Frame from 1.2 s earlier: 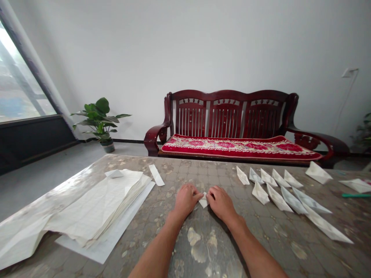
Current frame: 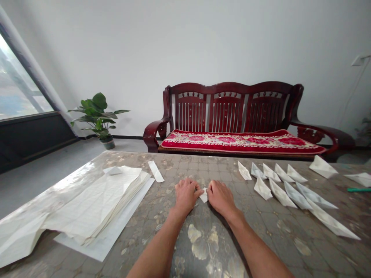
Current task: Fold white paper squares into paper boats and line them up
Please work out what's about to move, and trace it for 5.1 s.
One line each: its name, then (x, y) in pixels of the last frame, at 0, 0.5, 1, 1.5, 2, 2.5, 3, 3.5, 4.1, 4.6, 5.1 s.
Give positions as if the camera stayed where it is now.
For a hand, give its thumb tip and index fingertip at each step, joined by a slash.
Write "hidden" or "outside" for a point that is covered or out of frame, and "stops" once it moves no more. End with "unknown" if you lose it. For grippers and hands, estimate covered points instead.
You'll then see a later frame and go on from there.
white folded paper boat: (204, 195) (203, 196) (206, 195) (207, 196) (206, 186) (208, 184) (207, 186) (206, 191) stops
left hand: (202, 191)/(198, 191) (202, 191)/(199, 190) (201, 192)/(208, 187) (203, 196)/(204, 191) (204, 190)/(203, 189) (212, 190)/(210, 189) (206, 190)/(206, 183) (204, 190)/(208, 191) (206, 196)/(207, 199) (204, 193)/(203, 198) (203, 192)/(203, 195)
right hand: (209, 188)/(210, 190) (207, 189)/(209, 189) (211, 187)/(209, 188) (211, 187)/(209, 189) (212, 186)/(210, 178) (207, 190)/(206, 186) (212, 191)/(209, 192) (216, 192)/(209, 192) (213, 199)/(210, 202) (210, 192)/(211, 199) (211, 188)/(212, 194)

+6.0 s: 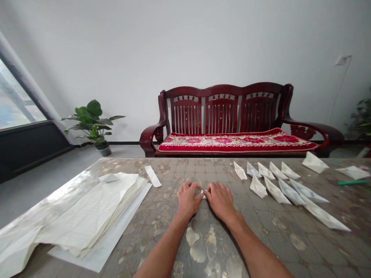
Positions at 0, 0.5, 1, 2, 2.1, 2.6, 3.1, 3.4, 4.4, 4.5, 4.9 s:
white folded paper boat: (203, 194) (204, 194) (206, 193) (206, 198) (205, 198) (205, 192) (203, 186) (204, 187) (201, 190) stops
left hand: (200, 194)/(200, 189) (200, 195)/(201, 186) (201, 196)/(203, 189) (201, 197)/(204, 194) (200, 196)/(204, 194) (197, 190)/(198, 191) (192, 185)/(192, 187) (193, 185)/(192, 187) (195, 187)/(193, 188) (198, 189)/(195, 186) (202, 193)/(197, 184)
right hand: (206, 191)/(208, 193) (207, 192)/(208, 191) (212, 187)/(209, 192) (209, 194)/(207, 194) (209, 193)/(206, 195) (212, 187)/(210, 189) (218, 181)/(216, 184) (217, 181)/(216, 184) (208, 192)/(207, 193) stops

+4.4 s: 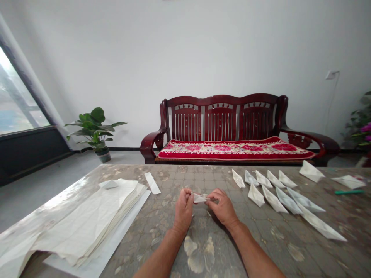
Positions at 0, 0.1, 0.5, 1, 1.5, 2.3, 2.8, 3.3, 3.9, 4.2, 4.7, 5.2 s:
left hand: (194, 194)/(192, 195) (197, 196)/(194, 194) (201, 201)/(196, 191) (200, 201)/(198, 195) (198, 195)/(200, 198) (196, 198)/(201, 198) (196, 204)/(202, 200) (196, 197)/(197, 193) (201, 197)/(198, 185) stops
right hand: (207, 200)/(206, 201) (206, 200)/(206, 202) (206, 199)/(206, 202) (209, 200)/(205, 201) (214, 199)/(206, 197) (213, 198)/(207, 195) (213, 204)/(203, 195) (210, 197)/(208, 195) (205, 194)/(204, 193) (205, 194)/(203, 193) (204, 195)/(201, 195) (203, 196)/(200, 197)

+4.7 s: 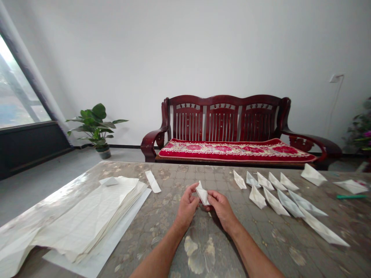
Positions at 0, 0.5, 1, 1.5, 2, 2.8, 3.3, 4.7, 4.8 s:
left hand: (200, 198)/(199, 185) (201, 197)/(199, 185) (201, 197)/(199, 187) (201, 197)/(198, 188) (199, 200)/(199, 191) (195, 197)/(194, 188) (191, 198)/(196, 190) (187, 200)/(191, 189) (188, 200)/(192, 189)
right hand: (205, 196)/(202, 195) (205, 197)/(202, 197) (204, 198)/(200, 197) (203, 199)/(199, 196) (201, 203)/(196, 201) (209, 204)/(198, 200) (210, 206)/(203, 196) (211, 197)/(208, 197) (213, 197)/(209, 196)

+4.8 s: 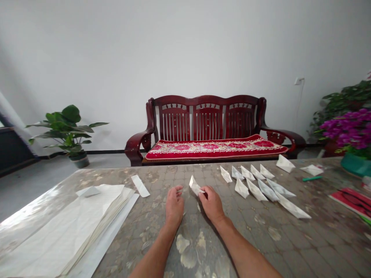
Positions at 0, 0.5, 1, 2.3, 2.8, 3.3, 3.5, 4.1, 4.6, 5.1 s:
white folded paper boat: (195, 186) (198, 186) (203, 185) (314, 208) (312, 210) (313, 216) stops
white lined paper sheet: (63, 228) (63, 228) (63, 228) (63, 228) (63, 228) (63, 228) (63, 228) (63, 228) outside outside
small gray paperweight: (89, 192) (89, 192) (89, 192) (89, 192) (89, 192) (89, 192) (89, 192) (89, 192) (89, 192) (63, 198)
left hand: (178, 200)/(182, 189) (181, 201)/(188, 195) (182, 199)/(189, 195) (183, 198)/(188, 196) (184, 198)/(188, 196) (182, 197)/(187, 193) (177, 197)/(183, 191) (119, 191)/(109, 188) (106, 207)/(106, 208) (68, 210)/(75, 208)
right hand: (202, 194)/(199, 193) (204, 191)/(203, 192) (208, 192)/(207, 193) (328, 219)/(322, 215) (330, 223)/(319, 212) (253, 202)/(243, 198) (223, 201)/(218, 196) (218, 201)/(214, 200) stops

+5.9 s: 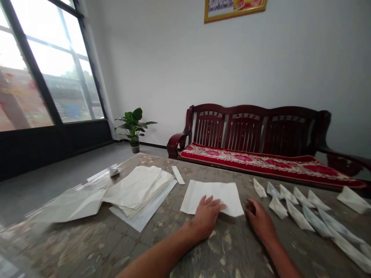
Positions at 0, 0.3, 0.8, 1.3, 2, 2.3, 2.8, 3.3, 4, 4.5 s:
white lined paper sheet: (212, 197) (225, 207) (219, 200) (229, 196) (233, 205) (230, 196) (227, 197) stops
left hand: (216, 210)/(225, 205) (205, 217)/(216, 225) (218, 218)/(226, 219) (200, 203)/(208, 193) (208, 205)/(211, 205) (205, 199)/(205, 204) (202, 197)/(202, 193) (198, 199)/(207, 191) (219, 207)/(222, 196) (219, 206)/(221, 195)
right hand: (248, 208)/(245, 200) (249, 211)/(246, 197) (239, 214)/(234, 203) (244, 210)/(239, 208) (248, 212)/(244, 208) (247, 215)/(245, 215) (253, 210)/(254, 199) (252, 211)/(246, 207) (252, 210)/(248, 207) (229, 204)/(226, 190)

